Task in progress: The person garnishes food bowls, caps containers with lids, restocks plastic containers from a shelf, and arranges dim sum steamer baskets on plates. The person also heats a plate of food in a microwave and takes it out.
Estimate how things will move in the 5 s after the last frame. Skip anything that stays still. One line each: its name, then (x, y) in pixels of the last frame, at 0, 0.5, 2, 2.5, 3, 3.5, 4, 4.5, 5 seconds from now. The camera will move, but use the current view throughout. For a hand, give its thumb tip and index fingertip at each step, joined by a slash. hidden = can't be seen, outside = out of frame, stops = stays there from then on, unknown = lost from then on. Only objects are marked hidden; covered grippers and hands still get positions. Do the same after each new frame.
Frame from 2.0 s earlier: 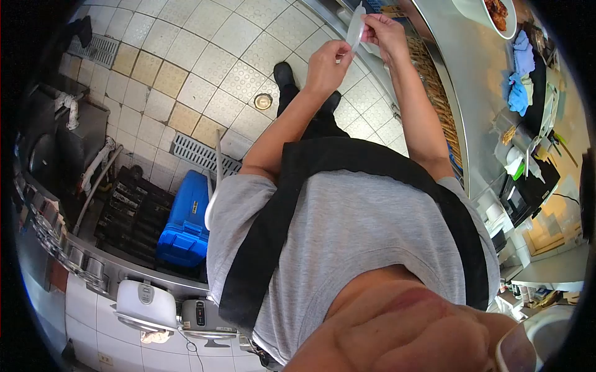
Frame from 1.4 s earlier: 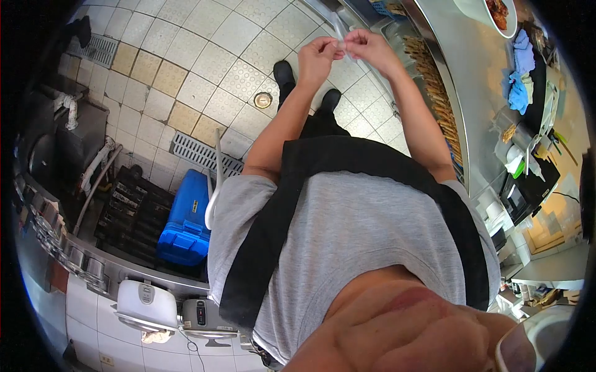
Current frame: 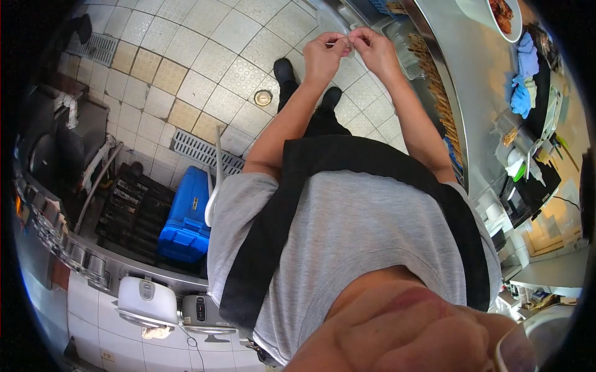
clear round plastic lid: (332, 26) (333, 28) (337, 26) (334, 31) (326, 30) (318, 34) (264, 50) (254, 57) (285, 57)
clear round plastic lid: (334, 26) (334, 28) (338, 26) (335, 31) (331, 28) (343, 28) (381, 10) hidden hidden
left hand: (346, 40)/(345, 39) (345, 41)/(342, 42) (341, 48)/(339, 42) (332, 44)/(331, 38) (322, 41)/(323, 39) (301, 41)/(299, 38) (250, 53)/(247, 51) (242, 58)/(240, 57) (261, 55)/(264, 48)
right hand: (352, 38)/(352, 35) (354, 39)/(354, 36) (346, 38)/(344, 37) (339, 36)/(338, 37) (331, 36)/(331, 38) (354, 27)/(353, 29) (404, 32)/(399, 28) (429, 26)/(426, 18) (357, 28)/(350, 26)

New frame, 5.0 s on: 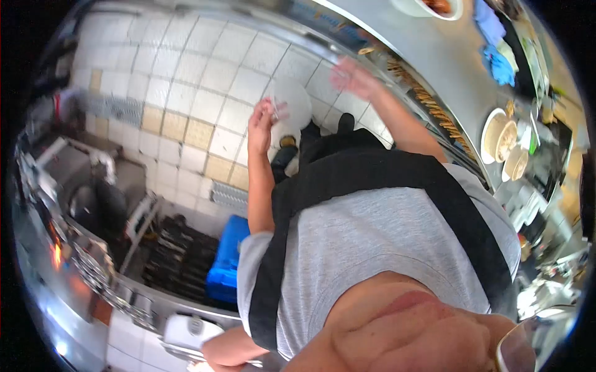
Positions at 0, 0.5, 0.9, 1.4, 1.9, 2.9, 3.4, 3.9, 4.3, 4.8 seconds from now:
clear round plastic lid: (291, 104) (447, 19) outside outside outside outside (440, 7) (438, 13) (438, 11) (445, 14)
white takeout bowl of fried meat: (430, 7) (430, 7) (430, 7) outside outside outside (435, 9) (433, 15) (433, 13) (440, 15)
left hand: (271, 107)/(273, 101) (410, 19)/(405, 12) outside outside outside outside outside outside stops
right hand: (341, 64)/(335, 64) (479, 15)/(472, 4) outside outside outside outside outside outside outside outside

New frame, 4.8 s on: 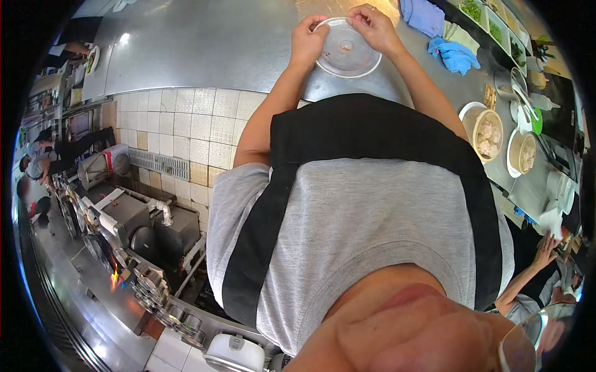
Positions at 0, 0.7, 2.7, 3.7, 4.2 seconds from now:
clear round plastic lid: (347, 46) (350, 41) hidden outside hidden
white takeout bowl of fried meat: (347, 49) (349, 47) hidden outside hidden
left hand: (328, 26)/(327, 19) (336, 18)/(336, 17) unknown

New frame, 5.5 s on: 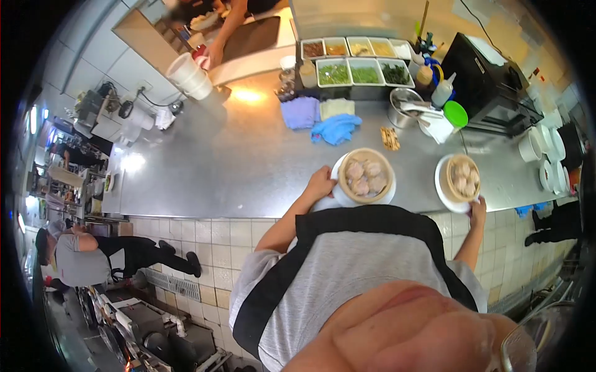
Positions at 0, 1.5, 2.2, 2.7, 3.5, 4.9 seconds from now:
bamboo steamer of dumplings: (366, 175) (244, 149) stops
bamboo steamer of dumplings: (463, 178) (305, 151) (305, 151) (305, 151) (305, 151) (241, 136)
round white plate: (363, 184) (260, 153) stops
round white plate: (455, 185) (308, 157) stops
squeeze bottle of yellowish oil: (308, 73) (305, 73) (264, 97) (281, 104) (350, 122) (303, 86)
left hand: (334, 180)/(332, 177) (149, 349)/(75, 303) (273, 345)/(284, 327) (279, 357)/(288, 352) (270, 326)/(254, 347) (223, 144)/(223, 148)
right hand: (470, 200)/(474, 194) (293, 82)/(305, 58) (265, 104)/(257, 91) (255, 127)/(253, 126) (320, 140)/(321, 140) (294, 102)/(292, 86)

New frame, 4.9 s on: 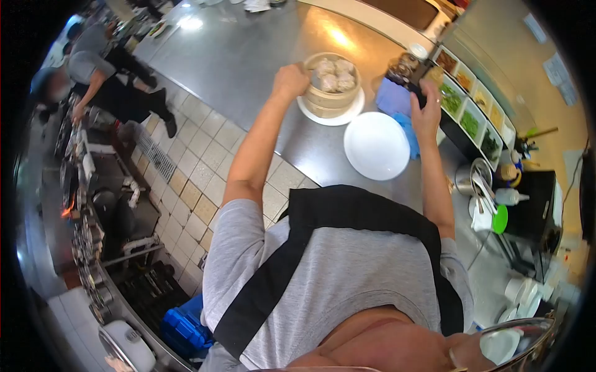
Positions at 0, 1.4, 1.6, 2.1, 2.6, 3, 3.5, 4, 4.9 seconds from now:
bamboo steamer of dumplings: (331, 98) (326, 101) (331, 91) (347, 77) (347, 77) (389, 64) (389, 37) (389, 25) (389, 25)
bamboo steamer of dumplings: (332, 76) (326, 81) (334, 74) (359, 65) (359, 65) (400, 51) (399, 26) (396, 13) (396, 13)
round white plate: (331, 107) (331, 107) (331, 107) (331, 107) (331, 107) (381, 76) (382, 42) (386, 31) (386, 31)
squeeze bottle of yellowish oil: (429, 91) hidden hidden hidden hidden hidden hidden hidden (448, 92)
white dish of meat and greens: (157, 29) (157, 29) (157, 29) (157, 29) (157, 29) (154, 31) (164, 31) (253, 21) (350, 7)
left hand: (310, 71)/(305, 73) (291, 88)/(302, 91) (294, 79)/(304, 79) (191, 43)/(195, 43) (167, 31)/(168, 31) (156, 32)/(157, 31) (159, 39)/(164, 39) (236, 28)/(241, 29) (335, 46)/(338, 44)
right hand: (411, 95)/(422, 82) (356, 83)/(351, 82) (358, 76)/(353, 76) (337, 99)/(348, 102) (346, 85)/(347, 86) (379, 77)/(379, 80) (381, 50)/(384, 52) (369, 34)/(380, 37) (414, 130)/(406, 139)

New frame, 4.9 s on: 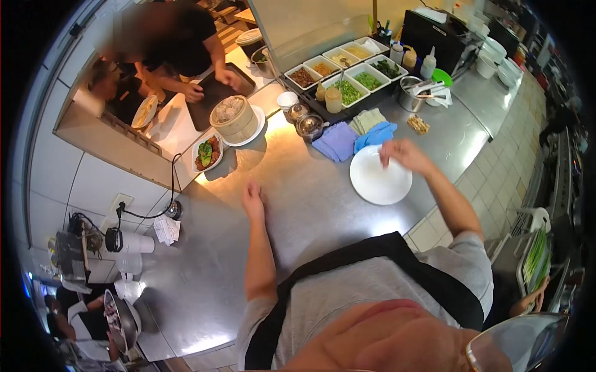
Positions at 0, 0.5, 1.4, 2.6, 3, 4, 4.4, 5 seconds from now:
white paper order ticket: hidden hidden (344, 7) (149, 231) (172, 227) hidden hidden hidden
left hand: (254, 185)/(251, 181) (311, 203)/(296, 197) (326, 177)/(314, 167) (151, 231)/(142, 228) (169, 231)/(165, 231) (488, 160)/(488, 157) (492, 105)/(491, 103) (487, 45)/(484, 35)
right hand: (381, 151)/(383, 160) (355, 5)/(351, 5) (354, 10)/(345, 14) (301, 207)/(289, 200) (372, 137)/(368, 133) (496, 160)/(492, 159) (502, 115)/(498, 111) (477, 70)/(476, 66)

